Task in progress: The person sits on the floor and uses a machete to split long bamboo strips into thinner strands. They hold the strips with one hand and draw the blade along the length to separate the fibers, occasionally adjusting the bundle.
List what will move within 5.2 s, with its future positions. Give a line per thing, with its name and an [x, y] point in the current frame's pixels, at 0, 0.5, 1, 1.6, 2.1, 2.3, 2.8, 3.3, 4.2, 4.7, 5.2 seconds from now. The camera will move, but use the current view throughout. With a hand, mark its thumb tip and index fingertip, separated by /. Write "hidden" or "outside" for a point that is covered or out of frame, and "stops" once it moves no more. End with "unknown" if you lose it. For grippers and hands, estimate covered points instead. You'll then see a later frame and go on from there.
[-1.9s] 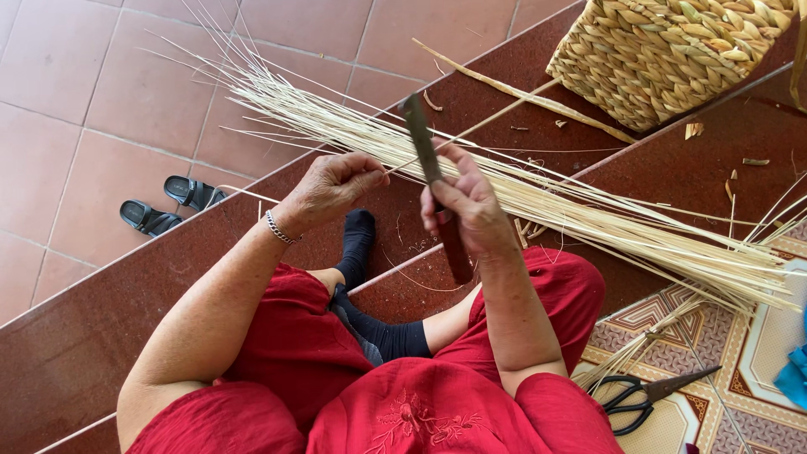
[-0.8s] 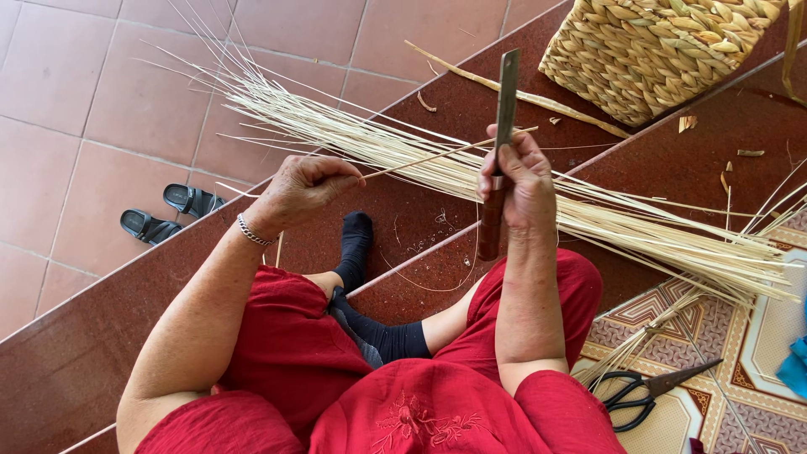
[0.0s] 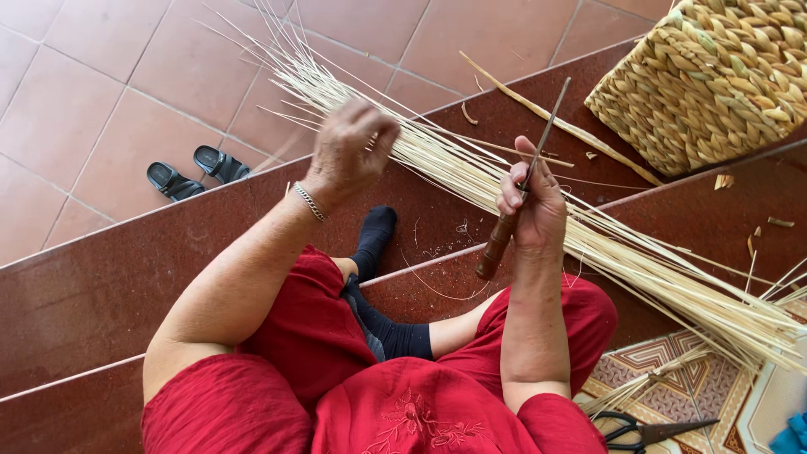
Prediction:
machete with wooden handle: [523, 187] [479, 201] [498, 194] [456, 199] [464, 198] [462, 198] [415, 211] [344, 264] [376, 232] [359, 263] [354, 274]
long thin bamboo strip: [410, 122] [380, 90] [476, 115] [515, 157] [506, 158] [497, 157] [356, 217] [344, 223] [316, 257] [321, 263] [315, 286]
left hand: [399, 132]/[398, 124] [404, 110]/[412, 111] [432, 157]/[445, 152] [436, 184]/[443, 173] [392, 200]/[392, 195] [350, 207]/[353, 202] [223, 303]/[222, 295] [284, 299]/[285, 289] [260, 332]/[260, 317] [303, 297]/[310, 299] [290, 321]/[303, 317]
right hand: [541, 160]/[521, 134] [496, 175]/[476, 150] [500, 192]/[497, 148] [455, 192]/[455, 175] [466, 187]/[466, 175] [463, 185]/[464, 173] [415, 194]/[412, 185] [334, 254]/[329, 244] [367, 220]/[363, 209] [351, 251]/[341, 231] [344, 260]/[336, 248]

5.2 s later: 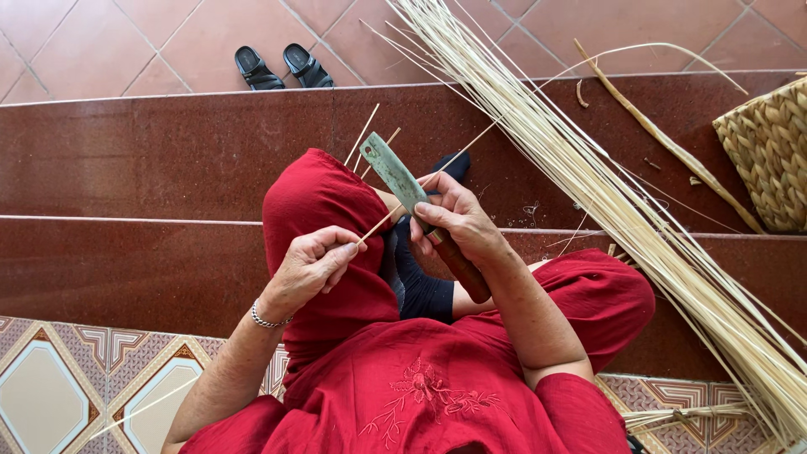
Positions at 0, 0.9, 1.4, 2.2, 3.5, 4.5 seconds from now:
machete with wooden handle: [426, 219] [473, 185] [491, 178] [472, 189] [482, 185] [526, 170]
long thin bamboo strip: [385, 219] [419, 193] [431, 186] [439, 181] [439, 186] [419, 199]
left hand: [350, 245]/[362, 247] [312, 266]/[323, 266] [283, 272]/[295, 274] [378, 222]/[373, 195] [367, 227]/[373, 231] [321, 245]/[329, 247]
right hand: [422, 202]/[416, 189] [470, 167]/[468, 162] [488, 160]/[489, 156] [472, 168]/[471, 166] [481, 166]/[481, 160] [532, 150]/[534, 148]

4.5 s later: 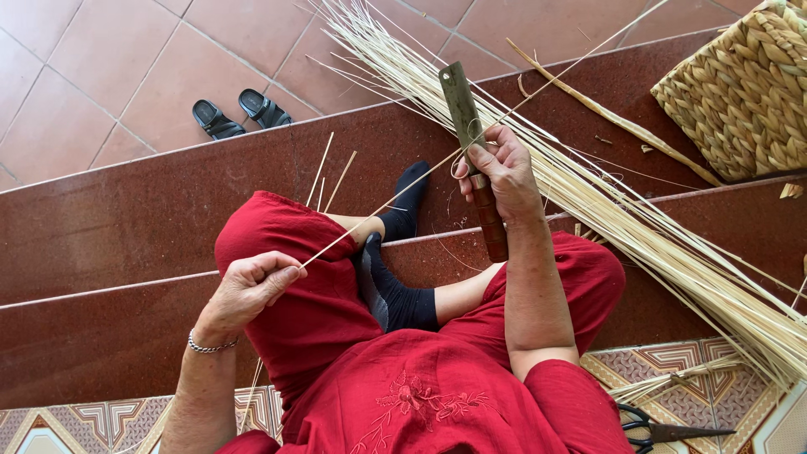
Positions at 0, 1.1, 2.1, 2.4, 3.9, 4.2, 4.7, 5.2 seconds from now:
machete with wooden handle: [474, 163] [481, 163] [562, 129] [429, 193] [444, 182] [412, 212] [419, 205] [406, 222]
long thin bamboo strip: [378, 211] [345, 236] [280, 226] [369, 192] [377, 192] [372, 209] [382, 208] [365, 195]
left hand: [294, 274]/[303, 274] [330, 245]/[336, 246] [274, 231]/[281, 230] [362, 202]/[365, 199] [361, 195]/[363, 196] [360, 188]/[362, 189] [363, 204]/[375, 197] [360, 200]/[366, 199]
right hand: [475, 143]/[478, 141] [480, 146]/[482, 143] [581, 107]/[569, 92] [428, 172]/[414, 139] [436, 169]/[419, 140] [407, 196]/[387, 172] [413, 188]/[393, 161] [401, 209]/[388, 173]

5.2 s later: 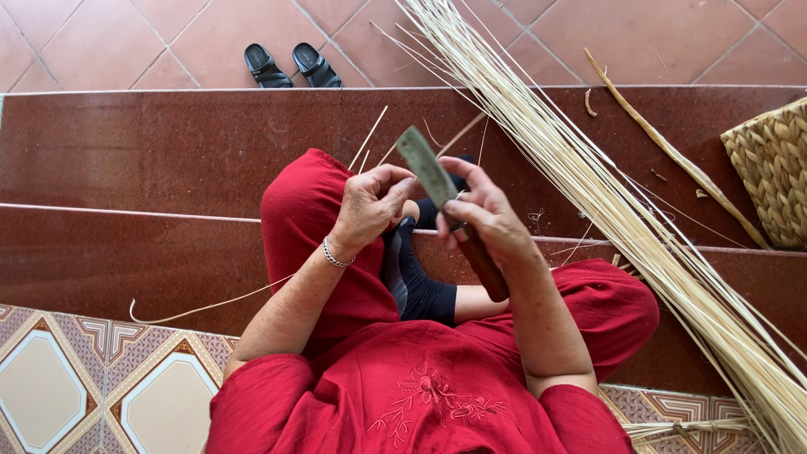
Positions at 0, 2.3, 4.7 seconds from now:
machete with wooden handle: [454, 214] [572, 165] [693, 270]
long thin bamboo strip: [417, 178] [47, 163] hidden
left hand: [410, 182]/[416, 181] outside [558, 140]/[555, 145]
right hand: [453, 200]/[446, 160] [588, 130]/[582, 125] [737, 267]/[731, 252]

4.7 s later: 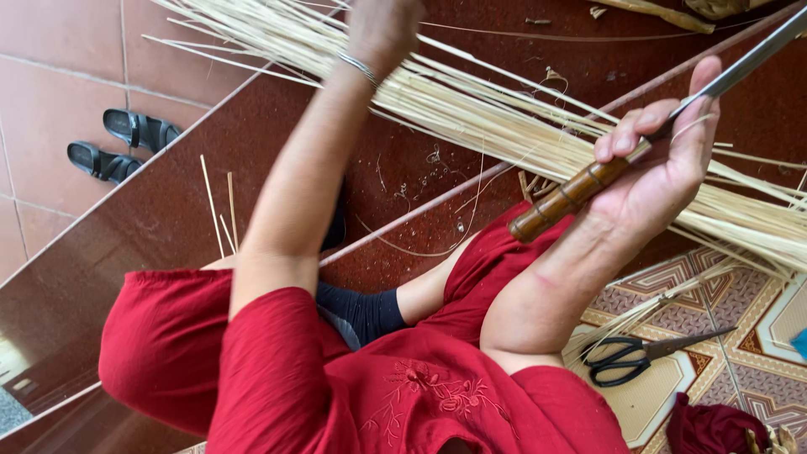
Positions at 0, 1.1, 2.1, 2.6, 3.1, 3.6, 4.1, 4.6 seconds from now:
machete with wooden handle: [656, 136] [662, 121] [446, 187] [356, 204] [391, 179] [376, 189] [371, 186] [366, 195]
long thin bamboo strip: hidden hidden [352, 93] [320, 173] [301, 190] [319, 178] [320, 180] [314, 184]
left hand: [423, 9]/[423, 18] [437, 29]/[445, 16] [332, 92]/[328, 100] [302, 180]/[298, 172] [285, 202]/[280, 194] [298, 195]/[296, 180] [295, 208]/[289, 199] [293, 206]/[286, 199]
right hand: [717, 107]/[705, 79] [705, 111]/[695, 79] [447, 179]/[442, 126] [344, 195]/[339, 156] [385, 169]/[392, 133] [369, 179]/[375, 150] [365, 177]/[370, 146] [361, 184]/[368, 154]

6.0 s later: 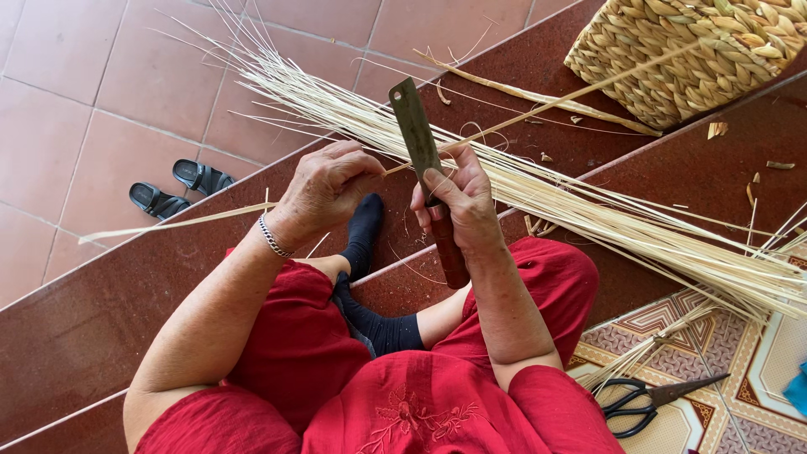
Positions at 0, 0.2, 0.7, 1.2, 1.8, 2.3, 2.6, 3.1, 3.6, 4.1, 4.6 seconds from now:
machete with wooden handle: [431, 184] [439, 179] [450, 177] [458, 172] [432, 184] [441, 178] [466, 168] [420, 190] [424, 185] [422, 189] [430, 185]
long thin bamboo strip: [395, 170] [396, 169] [390, 170] [374, 171] [387, 168] [385, 173] [376, 168] [389, 174] stops
left hand: [379, 179]/[377, 172] [375, 182]/[373, 174] [372, 182]/[373, 172] [353, 177]/[357, 172] [378, 179]/[379, 170] [372, 185]/[376, 172] [364, 181]/[366, 169] [383, 182]/[389, 171] [380, 184]/[388, 173] stops
right hand: [432, 169]/[436, 155] [440, 165]/[445, 151] [448, 162]/[455, 148] [462, 156]/[466, 145] [432, 172]/[434, 154] [441, 166]/[446, 148] [467, 154]/[471, 134] [418, 179]/[422, 153] [426, 171]/[425, 147] [418, 180]/[419, 156] [429, 176]/[428, 151]

